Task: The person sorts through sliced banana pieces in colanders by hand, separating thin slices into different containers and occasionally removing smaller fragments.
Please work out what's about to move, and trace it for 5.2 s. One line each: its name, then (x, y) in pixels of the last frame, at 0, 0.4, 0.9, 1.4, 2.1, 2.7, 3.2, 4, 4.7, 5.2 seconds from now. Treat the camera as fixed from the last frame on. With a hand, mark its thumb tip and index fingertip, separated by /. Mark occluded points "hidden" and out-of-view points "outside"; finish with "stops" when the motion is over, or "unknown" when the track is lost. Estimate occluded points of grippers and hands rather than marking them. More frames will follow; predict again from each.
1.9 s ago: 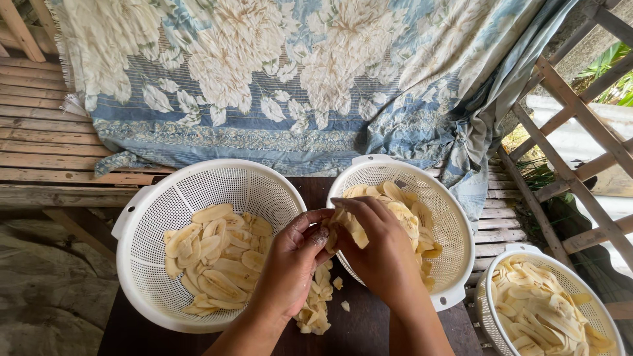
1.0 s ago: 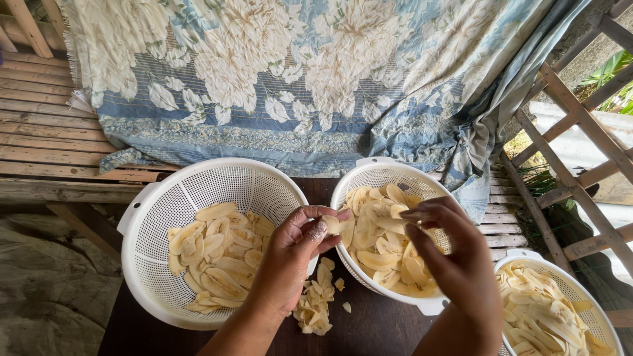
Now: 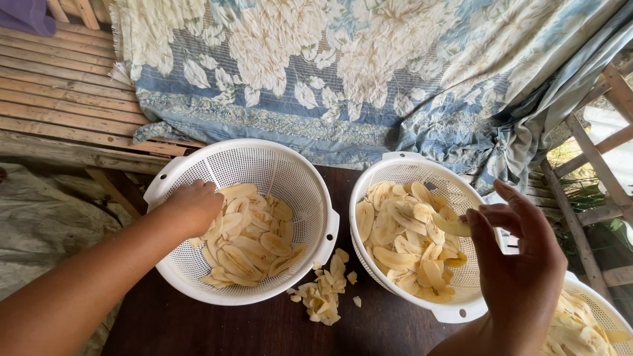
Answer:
bunch of long banana slices: hidden hidden hidden hidden hidden hidden hidden (240, 195) (240, 179) (265, 198)
left hand: (205, 218)/(213, 207) (193, 218)/(210, 203) (197, 220)/(210, 205) (203, 186)/(207, 185) (362, 235)/(351, 219) (231, 193)/(254, 172) (238, 194)/(254, 186) (228, 197)/(240, 192) (235, 164)/(239, 159) (262, 178)/(265, 175)
right hand: (475, 216)/(498, 187) (482, 213)/(499, 193) (472, 217)/(485, 194) (450, 219)/(455, 204) (384, 234)/(388, 213) (486, 224)/(490, 205) (467, 230)/(468, 213) (447, 231)/(451, 215) (360, 243)/(357, 224) (303, 240)/(306, 205)

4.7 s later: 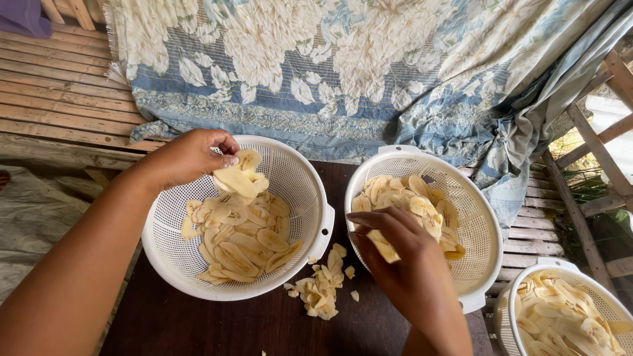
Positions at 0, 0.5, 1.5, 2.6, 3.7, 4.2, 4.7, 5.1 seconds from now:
bunch of long banana slices: (240, 178) (264, 196) (279, 183) (265, 175) (305, 205) (305, 208) (326, 220) (303, 200)
left hand: (235, 163)/(239, 158) (261, 177)/(265, 173) (271, 160)/(277, 153) (240, 169)/(249, 146) (304, 205)/(306, 187) (299, 211)/(307, 186) (332, 226)/(342, 209) (297, 203)/(305, 174)
right hand: (359, 241)/(355, 221) (301, 238)/(304, 203) (296, 221)/(304, 184) (334, 217)/(337, 181) (363, 208)/(362, 181) (451, 193)/(455, 165) (362, 223)/(358, 203) (450, 203)/(455, 198)

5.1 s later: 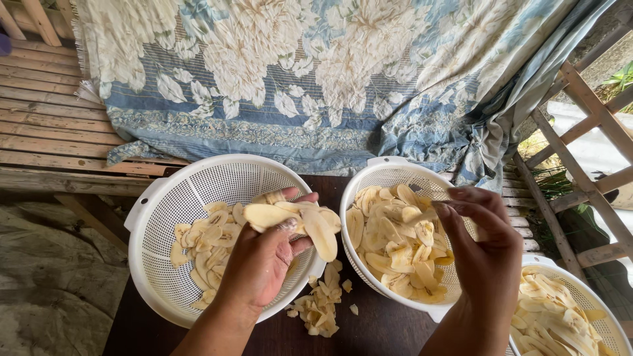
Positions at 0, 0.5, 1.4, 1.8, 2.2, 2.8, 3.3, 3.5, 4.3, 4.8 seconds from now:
bunch of long banana slices: (297, 218) (283, 213) (299, 226) (306, 228) (307, 225) (319, 232) (317, 230) (315, 224) (318, 239) (342, 268)
long thin banana slice: hidden (313, 221) (417, 243) (417, 243) (417, 243) (417, 243) (417, 243) (417, 243) (417, 243) hidden
oval yellow banana slice: hidden hidden hidden hidden hidden (332, 247) (421, 219) hidden hidden hidden
left hand: (292, 221)/(297, 192) (276, 220)/(284, 187) (308, 237)/(314, 196) (313, 242)/(318, 199) (307, 239)/(318, 197) (330, 255)/(329, 203) (310, 242)/(325, 198) (302, 238)/(318, 190) (318, 258)/(340, 215) (335, 276)/(357, 251)
right hand: (438, 211)/(443, 206) (330, 252)/(324, 239) (333, 246)/(337, 214) (350, 244)/(348, 215) (427, 217)/(424, 203) (338, 255)/(331, 241) (449, 216)/(446, 201) (379, 234)/(378, 208) (448, 214)/(443, 194) (360, 244)/(352, 221)

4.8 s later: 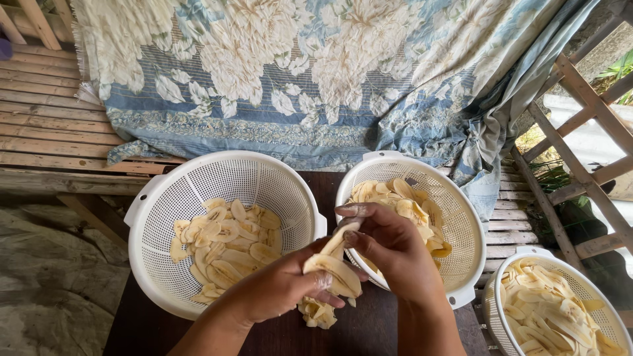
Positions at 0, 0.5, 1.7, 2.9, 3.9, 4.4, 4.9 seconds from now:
bunch of long banana slices: (333, 262) (364, 237) (347, 231) hidden hidden hidden hidden
left hand: (327, 270)/(349, 245) (315, 235)/(327, 226) (349, 230)/(351, 220) (214, 237)/(203, 201) (199, 238)/(217, 217) (200, 239)/(214, 220) (196, 234)/(222, 218)
right hand: (351, 238)/(343, 215) (397, 228)/(397, 211) (386, 242)/(385, 217) (448, 219)/(461, 189) (415, 216)/(423, 185) (418, 210)/(426, 181) (415, 209)/(423, 180)

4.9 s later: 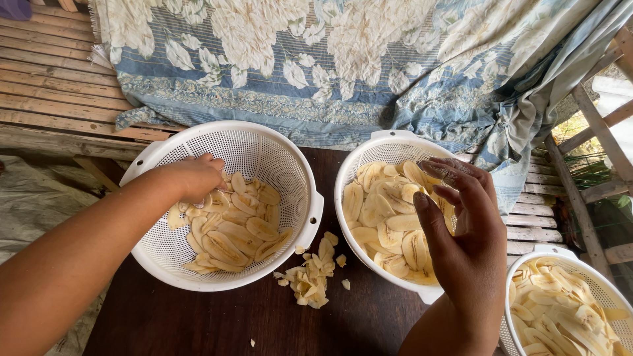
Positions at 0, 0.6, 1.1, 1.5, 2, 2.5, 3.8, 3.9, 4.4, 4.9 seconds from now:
clump of round and oval banana slices: hidden (232, 200) (279, 172) (294, 189) (294, 205) (284, 188) (298, 201) (300, 203) (270, 177) (286, 188)
left hand: (199, 205)/(227, 191) (205, 189)/(209, 175) (277, 167)/(284, 158) (293, 192)/(298, 173) (301, 205)/(311, 198) (272, 188)/(291, 182) (307, 211)/(310, 198) (309, 212)/(311, 200) (266, 184)/(272, 166) (302, 208)/(300, 186)
right hand: (420, 196)/(433, 164) (391, 203)/(396, 175) (314, 210)/(316, 177) (334, 198)/(332, 179) (315, 208)/(313, 172) (432, 176)/(430, 156) (338, 214)/(337, 196) (335, 209)/(333, 196) (353, 240)/(346, 221) (318, 221)/(313, 198)

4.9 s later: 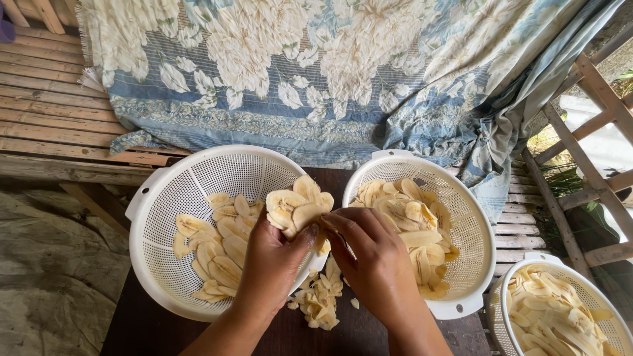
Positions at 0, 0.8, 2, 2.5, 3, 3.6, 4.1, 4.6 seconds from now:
clump of round and oval banana slices: (299, 208) (267, 193) (317, 215) (338, 234) (350, 253) (334, 226) (310, 212) (293, 199)
left hand: (314, 226)/(310, 204) (253, 205)/(263, 178) (315, 231)/(320, 190) (325, 253)/(337, 213) (321, 229)/(349, 218) (320, 232)/(329, 206) (294, 213)/(293, 193) (279, 208)/(282, 184)
right hand: (332, 238)/(327, 217) (332, 277)/(316, 275) (367, 231)/(364, 208) (377, 222)/(377, 203) (360, 231)/(358, 215) (405, 226)/(407, 210) (370, 217)/(368, 195) (430, 203)/(434, 188)

